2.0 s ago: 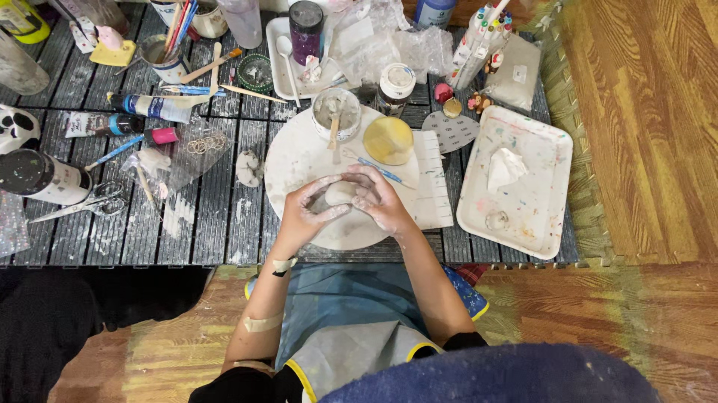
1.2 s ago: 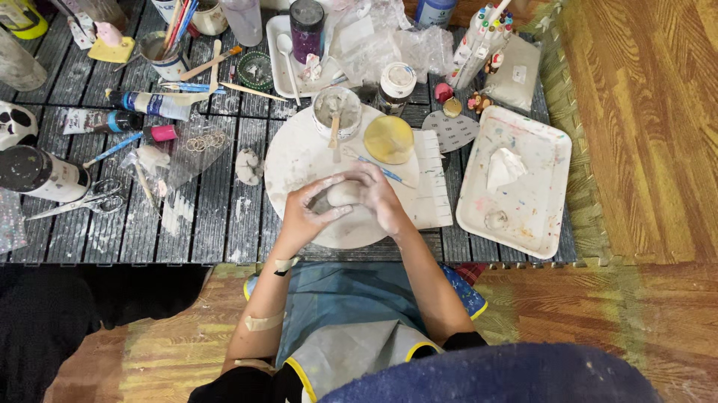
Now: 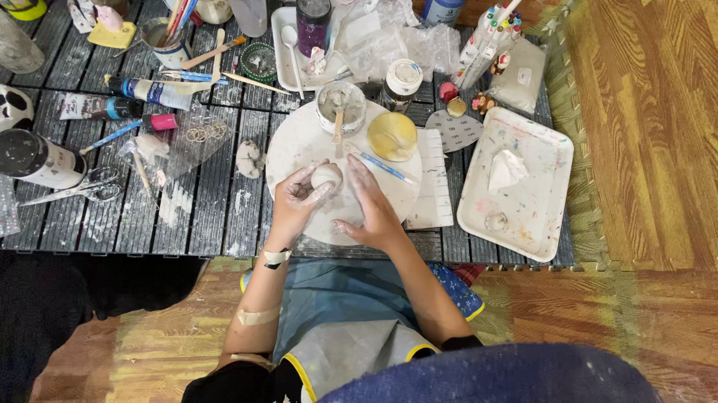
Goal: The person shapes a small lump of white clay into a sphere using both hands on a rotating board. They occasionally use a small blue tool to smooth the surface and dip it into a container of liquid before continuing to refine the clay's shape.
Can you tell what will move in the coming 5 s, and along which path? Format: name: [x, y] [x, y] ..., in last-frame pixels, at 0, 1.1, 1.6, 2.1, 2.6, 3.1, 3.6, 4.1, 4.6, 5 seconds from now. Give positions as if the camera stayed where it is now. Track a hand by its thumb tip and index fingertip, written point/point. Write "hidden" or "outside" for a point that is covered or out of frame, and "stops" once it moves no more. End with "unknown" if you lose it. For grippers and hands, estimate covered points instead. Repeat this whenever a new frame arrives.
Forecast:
rounded pale clay figure: [326, 178] [326, 178] [323, 176] [324, 176] [325, 180] [323, 182] [329, 193] [337, 192] stops
left hand: [329, 187]/[326, 163] [329, 185]/[325, 162] [325, 184]/[320, 162] [326, 185]/[321, 162] [328, 189]/[322, 164] [335, 195]/[318, 165] [339, 207]/[323, 176] [342, 210]/[337, 175] [344, 213]/[339, 175] [346, 215]/[339, 175]
right hand: [334, 222]/[345, 167] [344, 212]/[343, 184] [342, 216]/[340, 182] [342, 215]/[339, 184] [339, 216]/[340, 179] [357, 198]/[358, 187] [362, 196]/[341, 162] [340, 211]/[339, 170] [344, 210]/[340, 170] [354, 195]/[338, 169]

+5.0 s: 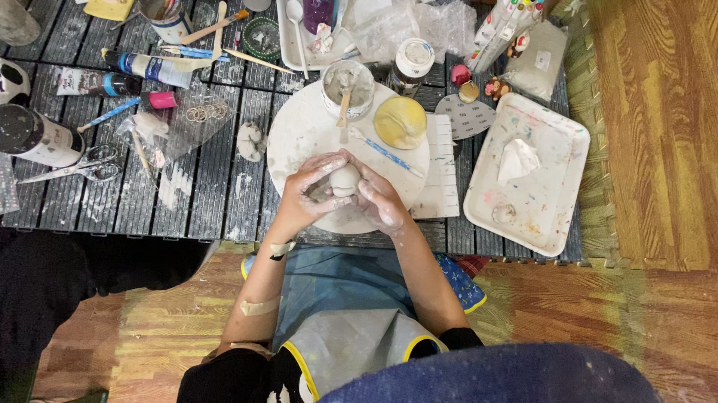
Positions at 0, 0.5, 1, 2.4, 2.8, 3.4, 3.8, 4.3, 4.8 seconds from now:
right hand: [360, 182]/[343, 154] [359, 181]/[343, 154] [367, 175]/[344, 154] [371, 178]/[342, 163] [366, 187]/[335, 171] stops

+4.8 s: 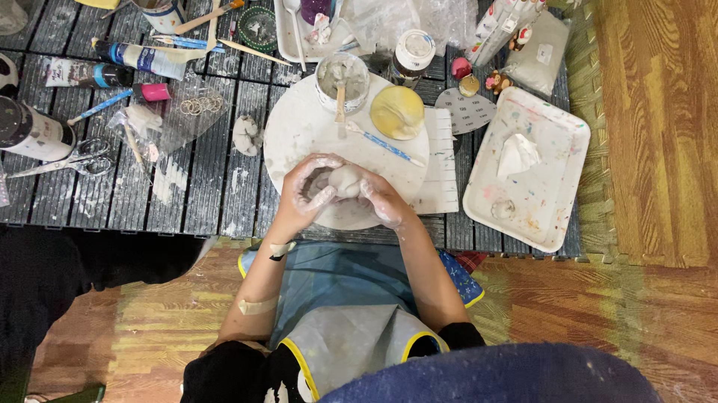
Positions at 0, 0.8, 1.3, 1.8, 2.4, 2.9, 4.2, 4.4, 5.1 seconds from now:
left hand: [340, 190]/[338, 166] [351, 197]/[341, 163] [353, 198]/[342, 162] [353, 200]/[346, 166] [351, 198]/[342, 160] [348, 199]/[339, 160] [353, 203]/[347, 163] [352, 202]/[345, 160] [345, 193]/[339, 156]
right hand: [362, 182]/[334, 166] [360, 180]/[335, 160] [354, 188]/[339, 162] [358, 194]/[338, 162] [358, 186]/[339, 159] [357, 181]/[341, 163] [358, 179]/[349, 170] [357, 177]/[347, 167] [364, 175]/[349, 164]

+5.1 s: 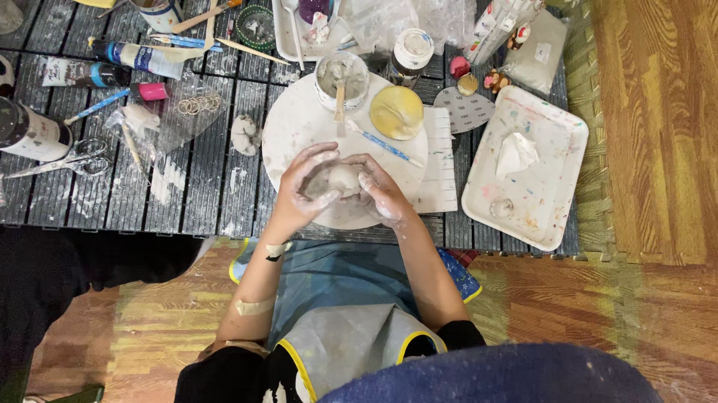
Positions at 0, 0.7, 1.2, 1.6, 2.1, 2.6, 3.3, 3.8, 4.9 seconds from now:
rounded pale clay figure: [342, 179] [332, 182] [336, 184] [337, 180] [331, 183] [340, 180] [338, 160] [351, 161] [349, 168]
left hand: [342, 191]/[336, 155] [340, 204]/[328, 145] [333, 200]/[328, 150] [332, 203]/[329, 147] [339, 199]/[337, 157] [349, 206]/[341, 156] [342, 178]/[328, 131] [358, 180]/[346, 139] [354, 185]/[351, 147]
right hand: [361, 173]/[346, 162] [347, 184]/[335, 168] [351, 177]/[335, 169] [350, 172]/[337, 164] [343, 181]/[335, 168] [355, 170]/[343, 160] [363, 169]/[347, 141] [377, 159]/[351, 149] [375, 166]/[354, 153]

